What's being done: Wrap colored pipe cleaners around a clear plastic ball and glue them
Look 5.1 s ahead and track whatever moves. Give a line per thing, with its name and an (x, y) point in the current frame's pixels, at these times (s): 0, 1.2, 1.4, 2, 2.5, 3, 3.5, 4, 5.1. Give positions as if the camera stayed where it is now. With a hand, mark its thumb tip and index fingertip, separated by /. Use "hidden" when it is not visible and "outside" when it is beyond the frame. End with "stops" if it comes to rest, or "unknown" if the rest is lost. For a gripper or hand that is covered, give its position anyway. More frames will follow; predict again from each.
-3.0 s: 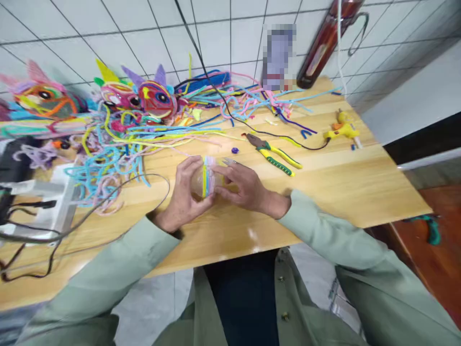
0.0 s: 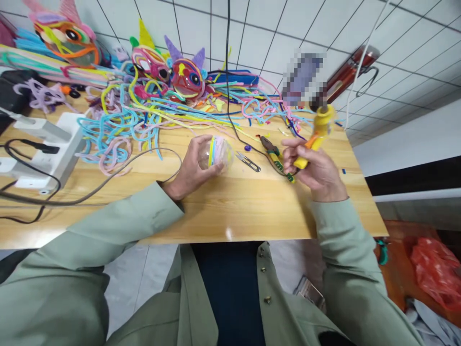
yellow hot glue gun: (319, 130) (262, 149) (263, 149) (265, 149) (268, 148) stops
right hand: (293, 149)/(286, 145) (250, 172)/(241, 167) (250, 172)/(240, 167) (250, 171)/(241, 167) (251, 171)/(244, 169) (250, 171)/(245, 169) (251, 169)/(246, 170) (251, 169)/(246, 171) (250, 169)/(250, 173)

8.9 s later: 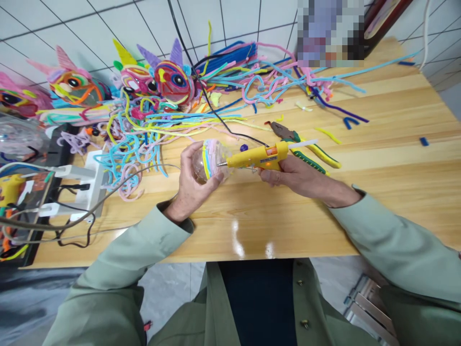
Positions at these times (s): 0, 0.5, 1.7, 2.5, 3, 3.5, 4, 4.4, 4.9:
clear plastic ball wrapped with pipe cleaners: (210, 161) (211, 160) (212, 162) (214, 164) (215, 164) (214, 162) (219, 169) (215, 165) (218, 164)
yellow hot glue gun: (260, 156) (258, 157) (331, 86) (390, 102) (391, 106) (399, 108) stops
left hand: (223, 176)/(201, 144) (223, 175)/(201, 144) (223, 173)/(200, 144) (226, 176)/(204, 144) (226, 175)/(205, 142) (229, 177)/(203, 145) (234, 188)/(209, 158) (230, 185)/(204, 150) (230, 182)/(207, 148)
right hand: (254, 175)/(258, 176) (253, 176)/(259, 178) (340, 103)/(322, 119) (388, 107)/(400, 107) (367, 107)/(370, 94) (216, 180)/(222, 132) (227, 190)/(222, 156) (228, 207)/(229, 140) (241, 160)/(243, 164)

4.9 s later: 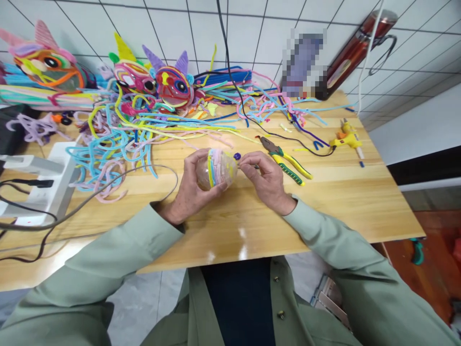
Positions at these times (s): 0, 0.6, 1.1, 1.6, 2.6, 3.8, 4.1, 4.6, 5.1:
clear plastic ball wrapped with pipe cleaners: (217, 168) (230, 191) (230, 192) (228, 188) (222, 177) stops
yellow pipe cleaner: hidden hidden hidden (182, 122) (296, 106) (277, 140) (291, 130) (246, 125) (235, 147)
left hand: (227, 186)/(208, 153) (236, 207)/(229, 175) (238, 209)/(230, 178) (236, 204)/(226, 174) (232, 194)/(222, 159) (232, 192)/(222, 159) stops
right hand: (241, 166)/(240, 170) (255, 134)/(253, 137) (221, 128)/(220, 128) (220, 114)/(218, 115) (239, 162)/(240, 162) (223, 176)/(232, 171) (222, 177)/(231, 171) (220, 179)/(234, 158) (225, 178)/(228, 172)

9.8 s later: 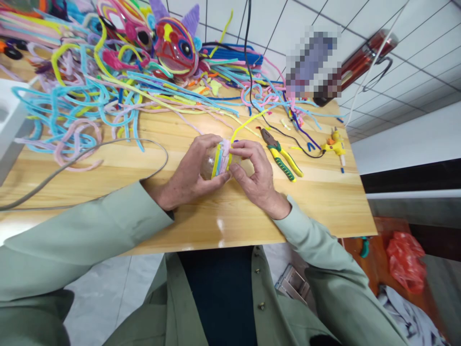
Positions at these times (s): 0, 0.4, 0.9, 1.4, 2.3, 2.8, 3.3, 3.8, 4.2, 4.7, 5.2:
yellow pipe cleaner: (241, 127) (241, 127) (238, 129) (238, 130) (239, 136) (238, 134) (236, 133) (234, 131) (237, 130) stops
left hand: (231, 177)/(228, 143) (228, 171)/(226, 143) (226, 169)/(223, 141) (226, 170)/(221, 139) (225, 175)/(223, 142) (227, 181)/(221, 136) (227, 176)/(222, 137) stops
right hand: (230, 165)/(227, 154) (229, 167)/(225, 154) (219, 178)/(224, 152) (218, 178)/(228, 149) (219, 181)/(227, 148) (220, 185)/(226, 150) (221, 182)/(229, 143) (223, 179)/(228, 143) stops

